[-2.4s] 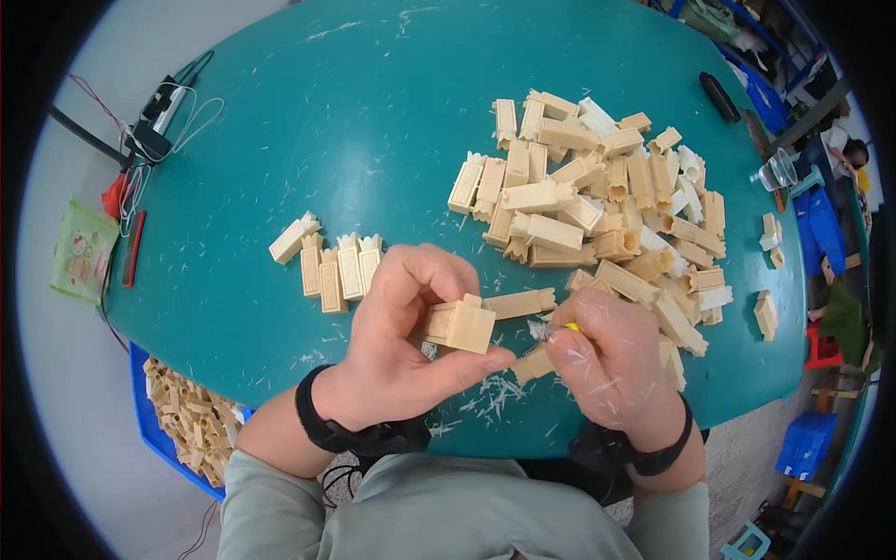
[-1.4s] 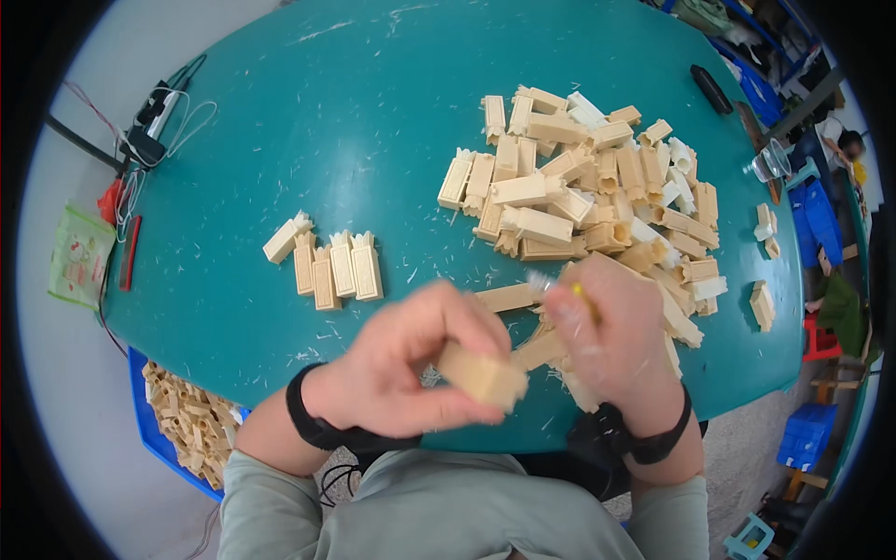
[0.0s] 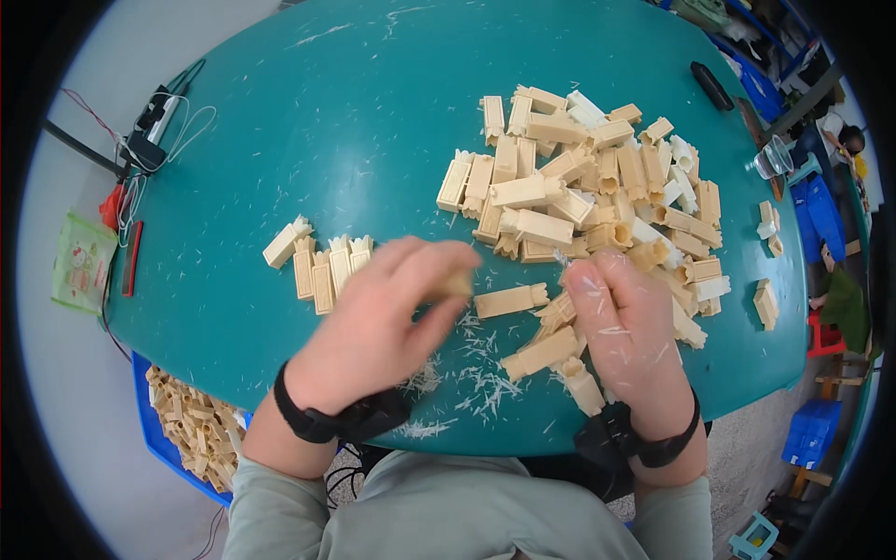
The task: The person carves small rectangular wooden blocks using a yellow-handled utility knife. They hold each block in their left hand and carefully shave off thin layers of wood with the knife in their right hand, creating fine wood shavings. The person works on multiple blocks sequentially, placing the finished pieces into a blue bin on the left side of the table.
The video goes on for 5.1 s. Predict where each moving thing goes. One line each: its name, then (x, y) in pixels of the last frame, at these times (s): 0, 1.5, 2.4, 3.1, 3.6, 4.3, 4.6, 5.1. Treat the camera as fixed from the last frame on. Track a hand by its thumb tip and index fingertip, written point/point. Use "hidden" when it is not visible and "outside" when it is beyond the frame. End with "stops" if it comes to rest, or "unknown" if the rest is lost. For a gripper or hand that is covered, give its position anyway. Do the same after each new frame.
yellow-handled utility knife: hidden (576, 334) (620, 306) (551, 339) (547, 335) (570, 328) (626, 286) (583, 330)
beige rectangular block: (451, 284) (349, 278) stops
beige rectangular block: (510, 300) (498, 309) (535, 292) (533, 267) (527, 261) (520, 259) (531, 287) (504, 310)
left hand: (450, 305)/(454, 272) (485, 331)/(473, 272) (484, 333)/(492, 290) (487, 342)/(492, 311) (488, 342)/(485, 308) (486, 344)/(478, 306) (482, 345)/(483, 305) (502, 341)/(506, 269)
right hand: (565, 272)/(588, 301) (521, 350)/(536, 303) (556, 314)/(562, 276) (510, 358)/(545, 336) (504, 350)/(546, 336) (519, 348)/(557, 322) (570, 300)/(580, 268) (531, 337)/(544, 282)

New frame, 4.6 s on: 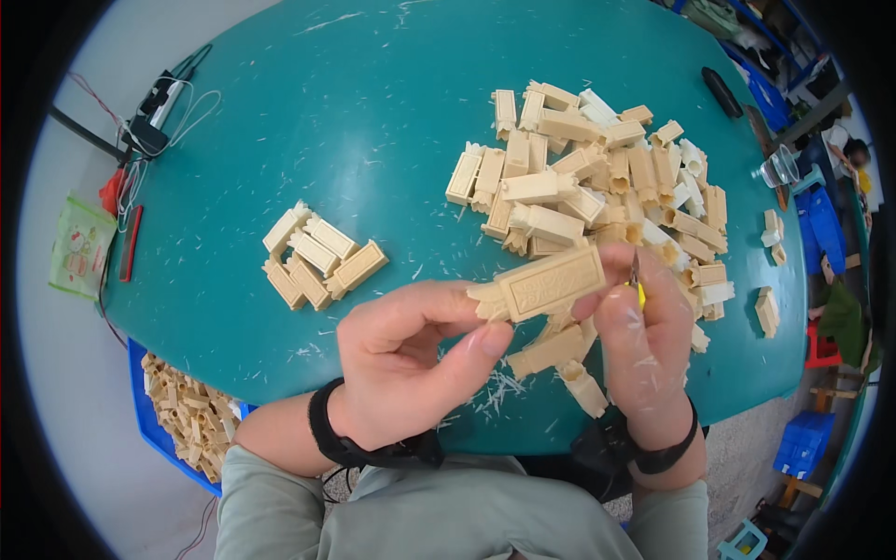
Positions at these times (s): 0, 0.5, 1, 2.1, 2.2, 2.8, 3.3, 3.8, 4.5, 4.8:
yellow-handled utility knife: (637, 287) (593, 329) (560, 327) (578, 306) (573, 327) (574, 289) (562, 320) (558, 337) (572, 312) (560, 321)
beige rectangular block: (543, 284) (514, 306) (465, 304) (490, 346) (479, 332) (511, 404) (459, 325) (479, 317) stops
left hand: (492, 341)/(494, 301) (510, 338)/(517, 264) (495, 340)/(461, 272) (512, 391)/(505, 334) (499, 368)/(488, 309) (519, 428)/(515, 373) (499, 366)/(476, 293) (499, 358)/(482, 287) (490, 350)/(498, 268) (484, 327)/(483, 296)
right hand: (582, 298)/(592, 267) (540, 335)/(555, 279) (530, 343)/(554, 333) (548, 322)/(576, 322) (542, 346)/(571, 338) (541, 311)/(576, 309) (534, 341)/(560, 332) (517, 362)/(557, 342) (545, 329)/(569, 328) (530, 335)/(557, 336)

